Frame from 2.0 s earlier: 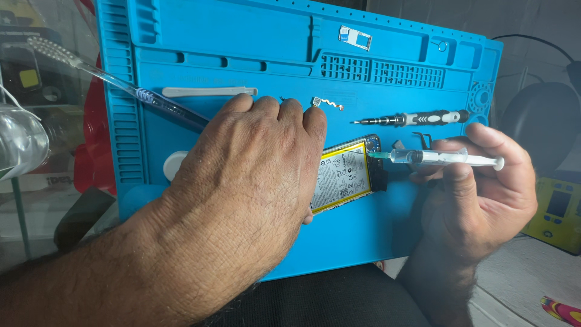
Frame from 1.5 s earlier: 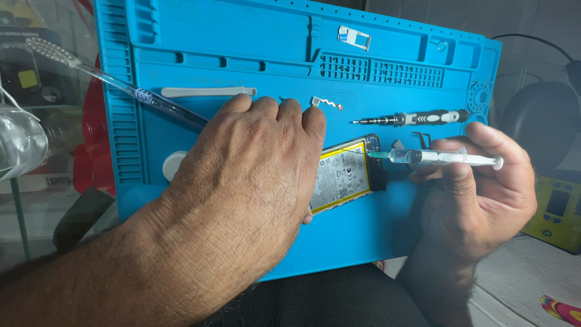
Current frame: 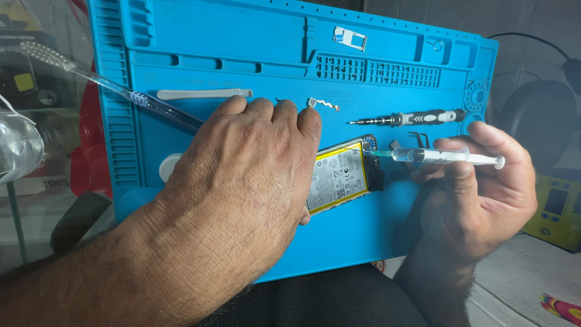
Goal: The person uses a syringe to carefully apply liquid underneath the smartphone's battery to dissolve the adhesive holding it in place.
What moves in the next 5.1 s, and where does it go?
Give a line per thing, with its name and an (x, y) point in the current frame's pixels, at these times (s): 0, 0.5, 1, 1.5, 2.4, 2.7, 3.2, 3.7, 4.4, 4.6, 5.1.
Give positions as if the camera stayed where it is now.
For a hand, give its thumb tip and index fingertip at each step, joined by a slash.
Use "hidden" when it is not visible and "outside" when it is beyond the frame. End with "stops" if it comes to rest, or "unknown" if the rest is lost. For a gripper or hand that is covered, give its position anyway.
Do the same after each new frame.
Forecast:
clear syringe with green needle hub: (438, 156) (437, 157) (440, 155) (442, 155) (455, 161) (462, 182) stops
left hand: (307, 227)/(303, 132) (309, 228)/(305, 130) (310, 229)/(305, 131) (306, 227)/(305, 130) (308, 224)/(297, 139) (308, 221)/(295, 138) (304, 227)/(294, 133) (301, 225)/(286, 146) (302, 225)/(293, 133) (303, 225)/(299, 124) (304, 226)/(302, 118)
right hand: (463, 162)/(480, 133) (462, 164)/(480, 133) (465, 163)/(482, 133) (468, 162)/(484, 133) (483, 167)/(503, 140) (485, 190)/(505, 167) (486, 191)/(500, 166) stops

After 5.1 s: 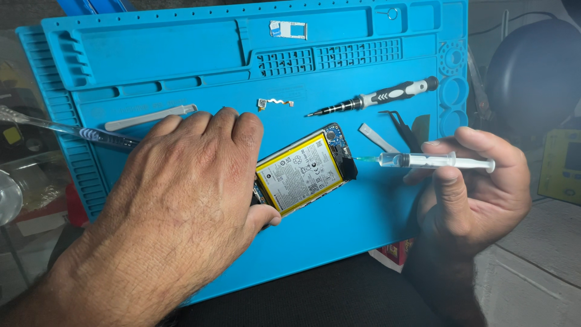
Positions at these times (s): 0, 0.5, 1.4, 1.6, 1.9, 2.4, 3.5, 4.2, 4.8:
clear syringe with green needle hub: (426, 162) (425, 163) (438, 181) (441, 187) (442, 188) (440, 181) (426, 166) stops
opened smartphone with yellow-edged battery: (281, 181) (280, 181) (302, 179) (305, 180) (300, 177) (303, 179) (294, 183) stops
left hand: (277, 229)/(252, 123) (276, 227)/(246, 137) (279, 191)/(269, 180) (287, 202)/(272, 179) (273, 187)/(271, 183) (276, 190)/(272, 182) (290, 222)/(264, 178) (289, 228)/(264, 182) (293, 228)/(267, 180)
right hand: (448, 168)/(467, 137) (447, 170)/(466, 138) (457, 188)/(489, 162) (461, 190)/(492, 169) (461, 191)/(495, 170) (462, 186)/(490, 165) (446, 174)/(465, 148) (436, 174)/(460, 150) (438, 170)/(463, 143)

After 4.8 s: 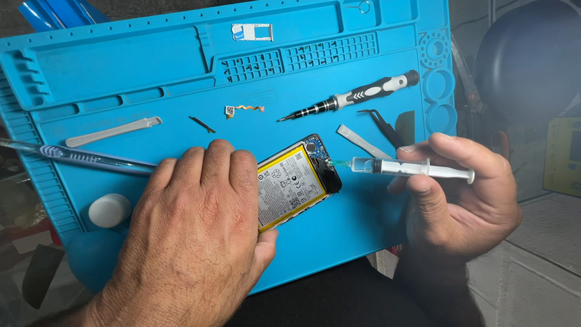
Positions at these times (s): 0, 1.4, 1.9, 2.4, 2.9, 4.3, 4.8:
clear syringe with green needle hub: (404, 169) (401, 170) (400, 169) (401, 170) (419, 177) (437, 205) (417, 183)
opened smartphone with yellow-edged battery: (271, 194) (270, 196) (271, 196) (270, 195) (271, 197) (275, 199) (243, 216)
left hand: (274, 240)/(242, 193) (274, 241)/(242, 193) (272, 240)/(242, 193) (273, 239)/(242, 193) (269, 236)/(242, 196) (271, 237)/(244, 194) (264, 237)/(209, 177)
right hand: (416, 175)/(443, 144) (416, 177)/(443, 142) (416, 177)/(443, 140) (417, 177)/(443, 140) (441, 187)/(465, 149) (471, 218)/(493, 176) (447, 193)/(463, 163)

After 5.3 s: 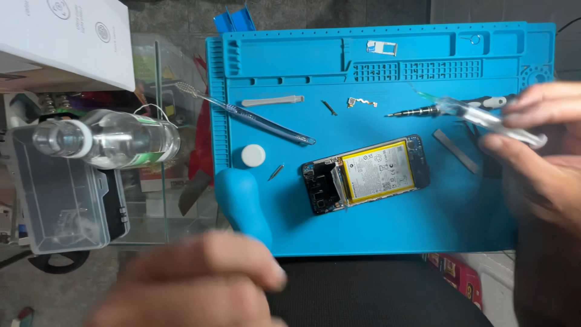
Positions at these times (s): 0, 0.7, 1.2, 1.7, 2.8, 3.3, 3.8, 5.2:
clear syringe with green needle hub: (481, 118) (310, 46) (299, 63) stops
opened smartphone with yellow-edged battery: (365, 175) (365, 175) (365, 175) (365, 175) (350, 176) (352, 190) (355, 193) (332, 189)
short flat white pry tool: (456, 151) (456, 151) (456, 151) (456, 151) (456, 151) (456, 151) (456, 151) (347, 175)
left hand: (287, 238)/(280, 218) outside unknown
right hand: (489, 143)/(516, 123) (320, 57)/(329, 42) (404, 113)/(396, 104) (428, 189)/(440, 163) (421, 200)/(421, 196) unknown

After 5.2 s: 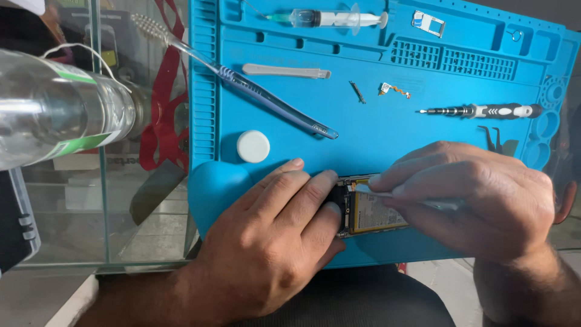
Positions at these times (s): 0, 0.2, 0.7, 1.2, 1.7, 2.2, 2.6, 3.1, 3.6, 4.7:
opened smartphone with yellow-edged battery: (365, 205) (357, 206) (347, 211) (342, 214) (342, 214) (343, 215) (344, 215) (350, 214) stops
short flat white pry tool: (407, 197) (392, 199) (390, 214) (370, 210) (357, 212) (361, 218) (363, 222) (368, 222) (365, 213) (361, 223)
left hand: (353, 244)/(337, 213) (343, 234)/(339, 211) (329, 227)/(331, 214) (326, 223)/(325, 220) (327, 220)/(322, 221) (331, 222)/(323, 221) (329, 220)/(324, 219) (340, 232)/(337, 214) stops
right hand: (383, 195)/(396, 198) (386, 184)/(379, 195) (380, 199)/(372, 199) (358, 203)/(356, 192) (348, 204)/(349, 194) (353, 208)/(352, 196) (359, 211)/(353, 197) (363, 218)/(356, 197) (351, 207)/(356, 199) (359, 215)/(356, 200)

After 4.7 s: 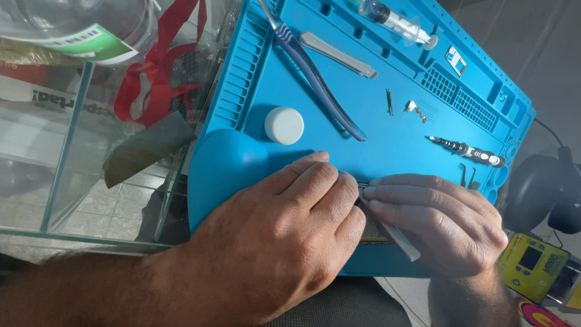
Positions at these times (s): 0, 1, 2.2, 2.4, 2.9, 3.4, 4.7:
opened smartphone with yellow-edged battery: (369, 221) (369, 220) (365, 215) (367, 214) (373, 213) (371, 212) (372, 208)
short flat white pry tool: (392, 231) (391, 231) (433, 225) (493, 245) (474, 246) (464, 236) (447, 231)
left hand: (354, 239)/(355, 217) (358, 231)/(350, 219) (348, 242)/(352, 218) (340, 236)/(341, 214) (339, 256)/(339, 217) (337, 259)/(339, 218) (349, 255)/(340, 216)
right hand: (381, 222)/(376, 207) (378, 224)/(376, 208) (398, 203)/(414, 205) (450, 223)/(462, 231) (447, 238)/(460, 236) (447, 221)/(442, 223) (426, 211)/(431, 213)

